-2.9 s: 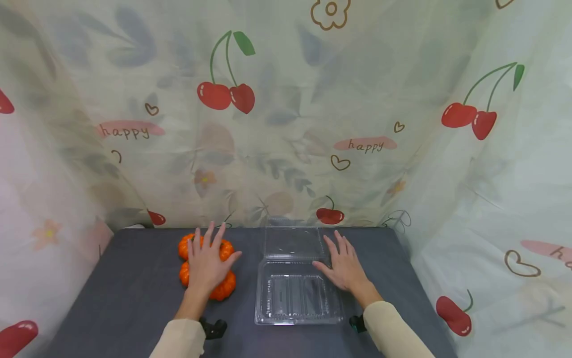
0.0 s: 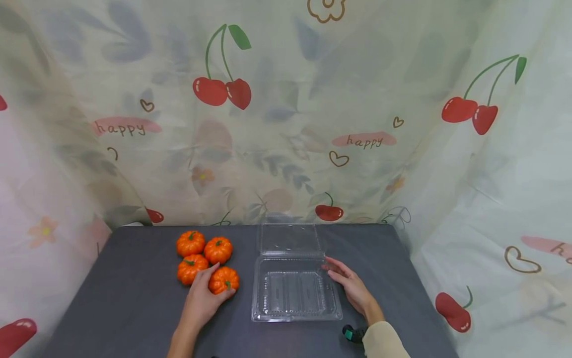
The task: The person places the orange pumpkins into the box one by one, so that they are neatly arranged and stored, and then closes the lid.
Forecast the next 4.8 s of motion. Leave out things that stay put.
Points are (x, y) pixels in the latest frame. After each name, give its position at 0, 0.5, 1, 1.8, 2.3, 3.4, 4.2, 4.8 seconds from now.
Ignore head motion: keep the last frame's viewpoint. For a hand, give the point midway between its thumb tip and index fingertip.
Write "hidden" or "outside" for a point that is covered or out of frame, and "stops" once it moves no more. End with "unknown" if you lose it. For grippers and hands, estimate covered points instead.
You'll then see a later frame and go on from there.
small orange pumpkin: (224, 281) (225, 278) (226, 270) (236, 259) (256, 252) (294, 252) (305, 263) (309, 274)
left hand: (229, 272) (231, 268) (232, 259) (236, 243) (257, 244) (294, 249) (305, 259) (310, 271)

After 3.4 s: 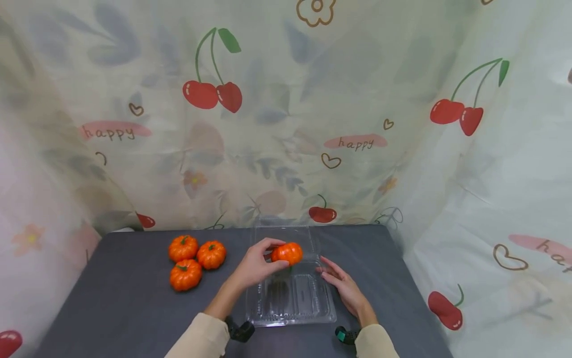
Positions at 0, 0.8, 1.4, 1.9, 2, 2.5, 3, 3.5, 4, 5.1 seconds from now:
small orange pumpkin: (287, 255) (299, 265) (303, 276) (304, 281) stops
left hand: (287, 251) (299, 261) (304, 273) (305, 279) (305, 279) (306, 276) (306, 275) (309, 268) (304, 258) (261, 246)

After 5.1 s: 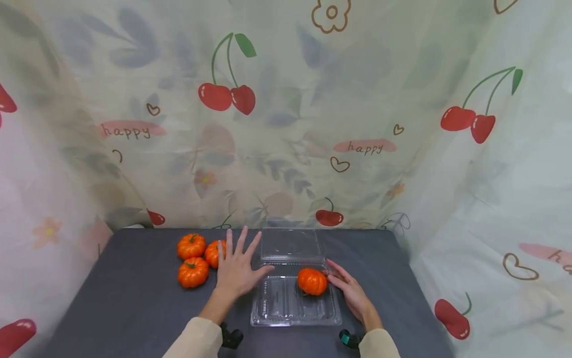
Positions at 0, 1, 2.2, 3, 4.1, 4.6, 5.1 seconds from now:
small orange pumpkin: (193, 272) hidden (193, 272) (199, 267) (215, 246) (224, 241) (237, 239)
left hand: (268, 247) (225, 248) (193, 266) (200, 260) (220, 243) (225, 241) (242, 236)

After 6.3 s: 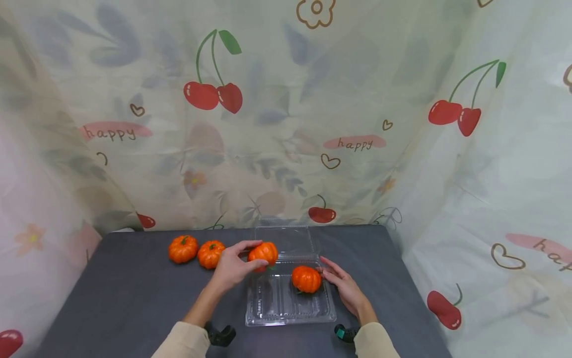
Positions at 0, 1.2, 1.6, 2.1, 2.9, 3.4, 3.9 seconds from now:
small orange pumpkin: (263, 256) (272, 275) (272, 279) stops
left hand: (266, 249) (275, 271) (277, 275) (277, 276) (277, 278) (278, 278) (276, 269)

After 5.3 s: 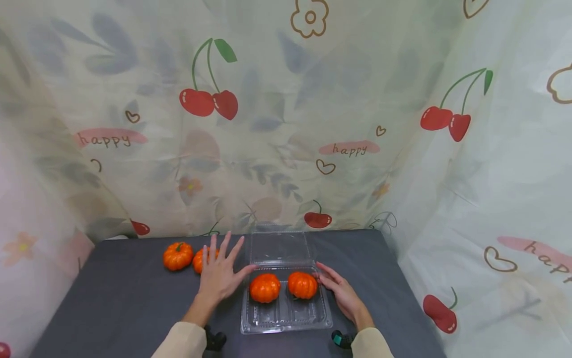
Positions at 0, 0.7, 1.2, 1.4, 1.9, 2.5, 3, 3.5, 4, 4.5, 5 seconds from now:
small orange pumpkin: (201, 262) (201, 262) (201, 262) (201, 262) (213, 260) (217, 258) (221, 255) (223, 257) (224, 253) (233, 251) (246, 254)
left hand: (250, 249) (231, 253) (222, 252) (220, 252) (218, 252) (221, 249) (227, 248) (227, 245) (233, 245) (240, 243) (250, 248)

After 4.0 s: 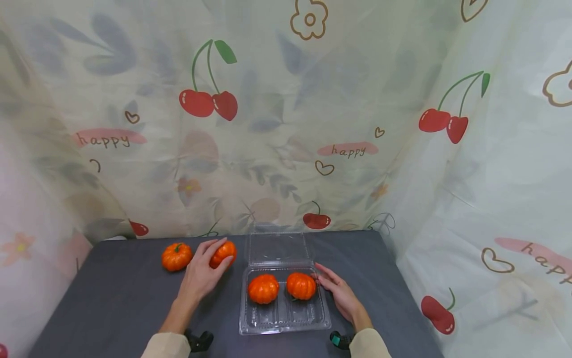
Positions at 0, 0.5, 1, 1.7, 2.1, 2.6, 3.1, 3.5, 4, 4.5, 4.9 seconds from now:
small orange pumpkin: (223, 254) (232, 252) (245, 254) (267, 259) (277, 267) (296, 284) (306, 302) (307, 310) stops
left hand: (232, 246) (239, 243) (249, 248) (266, 256) (276, 263) (291, 279) (302, 296) (304, 304) stops

